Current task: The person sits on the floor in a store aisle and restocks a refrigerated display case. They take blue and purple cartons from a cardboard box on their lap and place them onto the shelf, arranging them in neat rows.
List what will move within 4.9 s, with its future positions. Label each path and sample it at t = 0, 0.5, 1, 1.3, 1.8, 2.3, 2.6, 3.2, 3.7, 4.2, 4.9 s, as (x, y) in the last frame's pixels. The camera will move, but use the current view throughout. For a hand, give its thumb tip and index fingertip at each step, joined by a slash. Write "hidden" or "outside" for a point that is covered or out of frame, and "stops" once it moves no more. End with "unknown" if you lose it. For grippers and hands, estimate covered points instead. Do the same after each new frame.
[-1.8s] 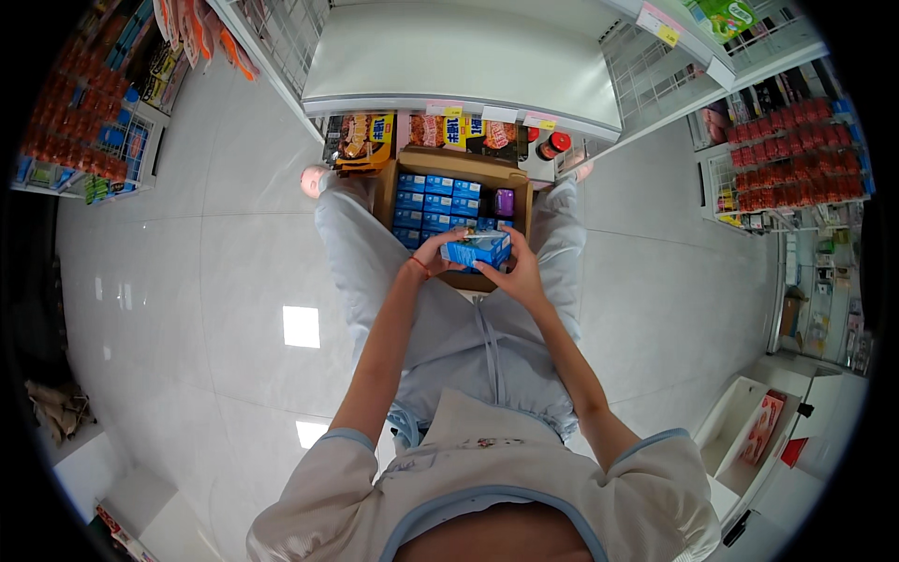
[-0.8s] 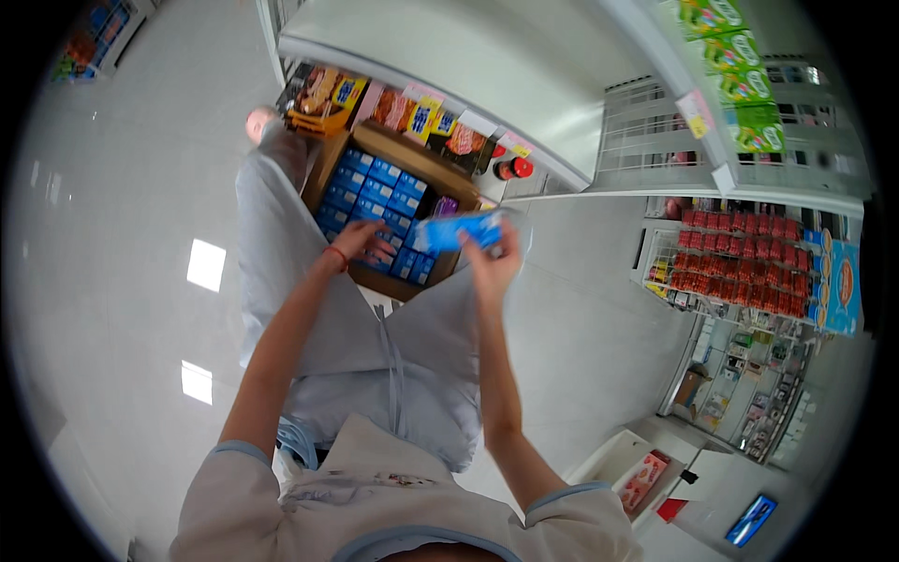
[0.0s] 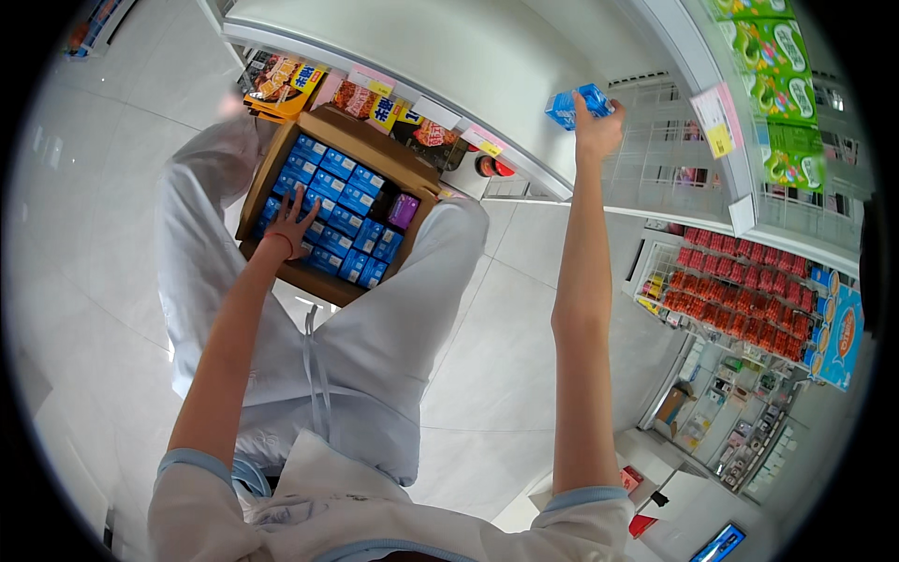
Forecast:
blue Vitasoy carton: (577, 105) (596, 99) (599, 98) (610, 85) (618, 77) stops
blue Vitasoy carton: hidden hidden hidden hidden hidden hidden hidden (370, 242) (397, 235) (404, 214) (553, 92)
left hand: (306, 257)/(318, 201) (301, 247)/(318, 203) (325, 241)/(324, 217) (324, 230)/(320, 205) (322, 233)/(320, 214) (327, 234)/(322, 225) (325, 232)/(322, 214) (321, 236)/(324, 208) (378, 263)/(399, 207) (391, 244)/(393, 218) (558, 113)/(562, 52)
right hand: (575, 97)/(614, 105) (598, 82)/(624, 94) (593, 98)/(630, 97) (603, 82)/(635, 83) (614, 78)/(641, 78) (608, 73)/(635, 74) (526, 134)/(528, 119) (366, 254)/(372, 226) (388, 253)/(412, 216) (413, 205)/(435, 192) (484, 189)/(498, 184)

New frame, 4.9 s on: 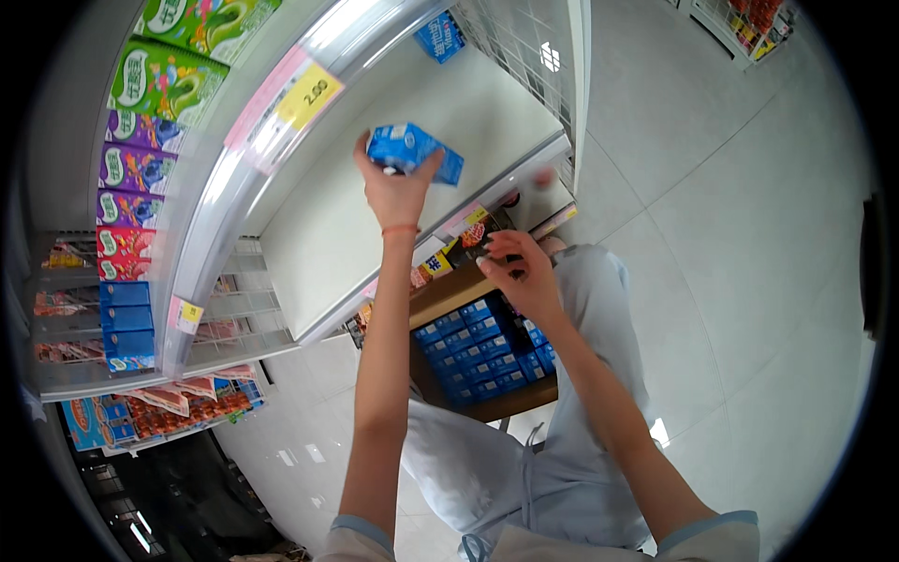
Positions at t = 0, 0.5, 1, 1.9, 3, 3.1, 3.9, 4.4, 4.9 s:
blue Vitasoy carton: (414, 153) (420, 121) (409, 88) (417, 56) hidden hidden hidden hidden hidden
blue Vitasoy carton: hidden hidden hidden hidden hidden hidden (522, 329) (491, 329) (453, 333)
left hand: (437, 153)/(373, 136) (428, 139)/(391, 92) (403, 90)/(381, 75) (421, 38)/(386, 29) (482, 362)/(482, 346) (487, 366)/(486, 350) (505, 363)/(500, 345) (509, 343)/(479, 327) (447, 354)/(422, 326)
right hand: (483, 266)/(496, 239) (469, 277)/(477, 254) (436, 306)/(444, 289) (429, 321)/(436, 310) (512, 354)/(523, 333) (516, 351)/(528, 330) (518, 343)/(532, 339) (511, 321)/(522, 324) (494, 324)/(496, 326)

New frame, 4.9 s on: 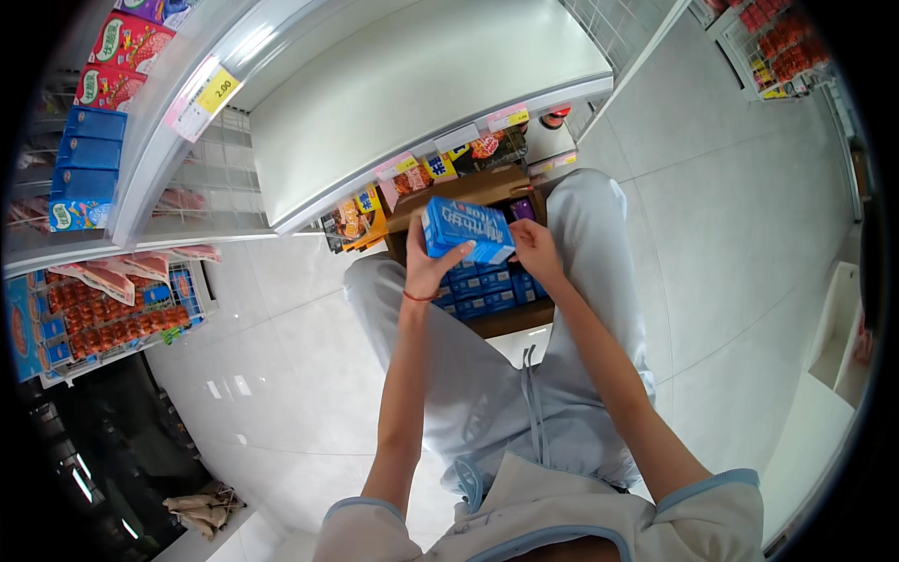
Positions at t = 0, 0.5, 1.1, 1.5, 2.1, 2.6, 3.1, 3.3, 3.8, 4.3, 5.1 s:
blue Vitasoy carton: (468, 230) (455, 48) (454, 43) (434, 16) outside outside stops
purple drink carton: (523, 211) (523, 211) (523, 211) (523, 211) (523, 211) (523, 211) (520, 211) (515, 210) (480, 277) (464, 310) outside
left hand: (472, 243)/(444, 212) (472, 58)/(433, 23) (466, 46)/(422, 30) (418, 15)/outside outside (432, 66)/(418, 58) (499, 291)/(500, 274) (499, 295)/(499, 280) (459, 237)/(491, 246) (439, 242)/(495, 249) (484, 244)/(512, 252)
right hand: (504, 232)/(504, 235) (484, 242)/(487, 242) (483, 238)/(483, 235) (476, 235)/(477, 232) (462, 234)/(464, 233) (483, 280)/(509, 243) (509, 238)/(537, 218) (512, 221)/(532, 211) (508, 296)/(512, 273) (504, 331)/(483, 307) unknown

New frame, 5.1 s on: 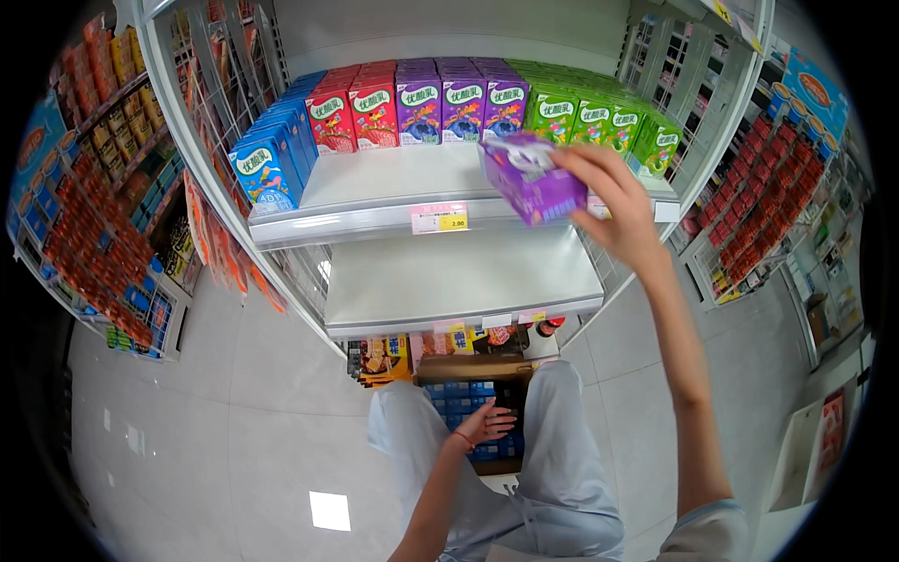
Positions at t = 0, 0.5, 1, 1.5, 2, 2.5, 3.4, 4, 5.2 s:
purple drink carton: (534, 177) (514, 119) (501, 118) (501, 119) (497, 115) (500, 112) hidden hidden hidden
left hand: (494, 399)/(510, 412) (499, 403)/(510, 415) (498, 410)/(506, 420) (499, 414)/(504, 422) (497, 416)/(501, 422) (499, 416)/(502, 423) (482, 446)/(469, 436) (486, 447)/(474, 440) (490, 444)/(477, 439)
right hand: (568, 207)/(562, 159) (536, 123)/(524, 89) (494, 127)/(523, 86) (495, 134)/(517, 83) (489, 125)/(515, 87) (488, 120)/(516, 86) (502, 453)/(512, 432) stops

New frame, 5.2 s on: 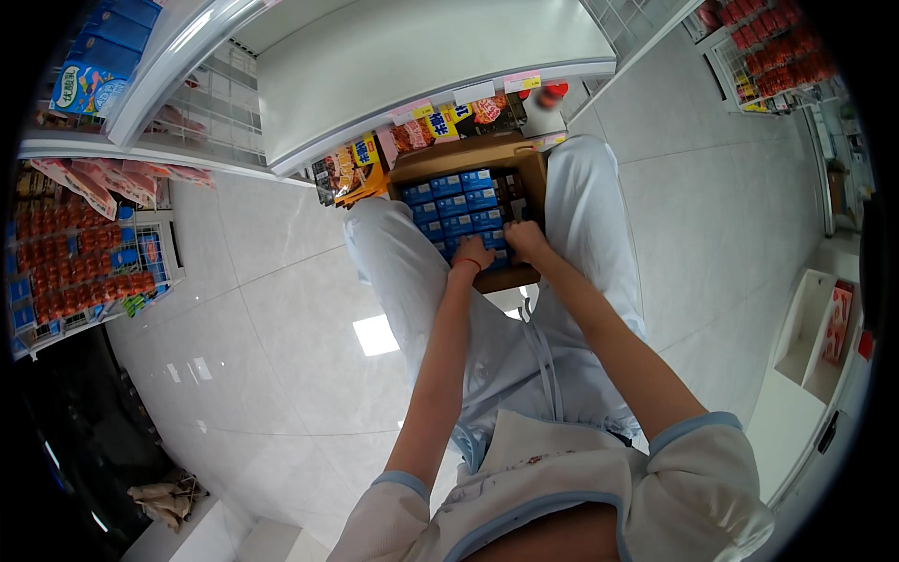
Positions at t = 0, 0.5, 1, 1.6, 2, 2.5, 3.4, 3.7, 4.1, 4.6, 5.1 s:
blue Vitasoy carton: (513, 244) (511, 242) (510, 191) (483, 2) outside outside outside stops
blue Vitasoy carton: hidden hidden (533, 243) (533, 243) (533, 243) (533, 243) (533, 243) (531, 245) (530, 246) (525, 237) (511, 228)
left hand: (494, 249)/(480, 243) (492, 207)/(506, 224) (473, 188)/(495, 189) (502, 254)/(457, 221) (512, 258)/(455, 225) (515, 263)/(453, 224) (520, 261)/(459, 227) (496, 254)/(451, 220) (486, 248)/(451, 222) (481, 224)/(454, 213) (489, 194)/(510, 212)
right hand: (517, 261)/(512, 233) (534, 265)/(523, 219) (512, 200)/(513, 169) outside outside outside (471, 79)/(463, 63) (524, 238)/(525, 220) (529, 250)/(534, 228) (522, 240)/(533, 222) (526, 244)/(516, 212)

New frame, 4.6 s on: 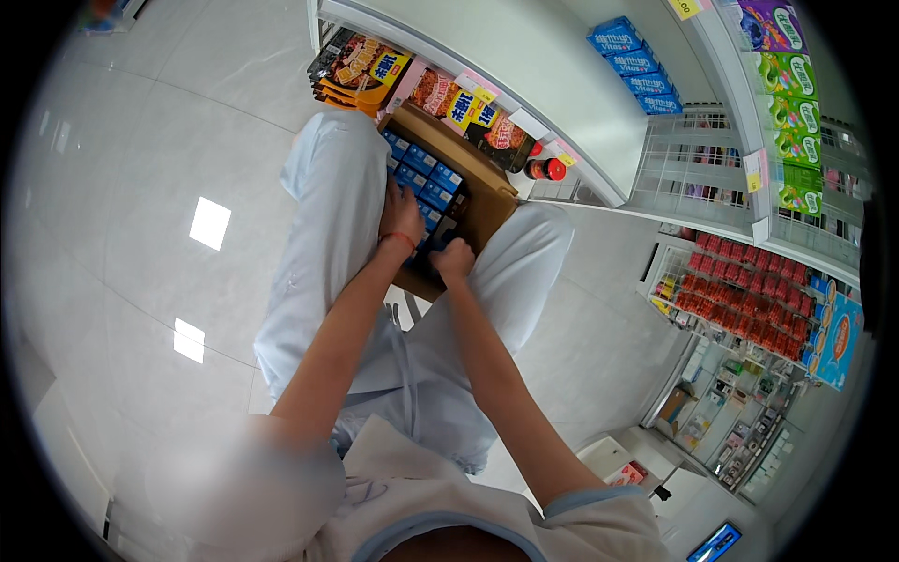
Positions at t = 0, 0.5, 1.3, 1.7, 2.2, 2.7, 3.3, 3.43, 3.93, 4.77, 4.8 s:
blue Vitasoy carton: (437, 256) (455, 245) (529, 201) (632, 142) (633, 136) (647, 121) (653, 108) stops
left hand: (417, 216)/(404, 187) (459, 204)/(452, 229) (446, 203)/(433, 188) (409, 255)/(396, 191) (405, 256)/(393, 191) (406, 265)/(388, 194) (403, 267)/(385, 196) unknown
right hand: (432, 255)/(452, 249) (462, 269)/(479, 239) (527, 211)/(564, 198) (631, 135)/(659, 147) (629, 145)/(647, 140) (648, 124)/(662, 122) (656, 116)/(671, 108) (658, 114)/(672, 106) (666, 119)/(682, 110) (427, 172)/(464, 186) (427, 171)/(464, 185)

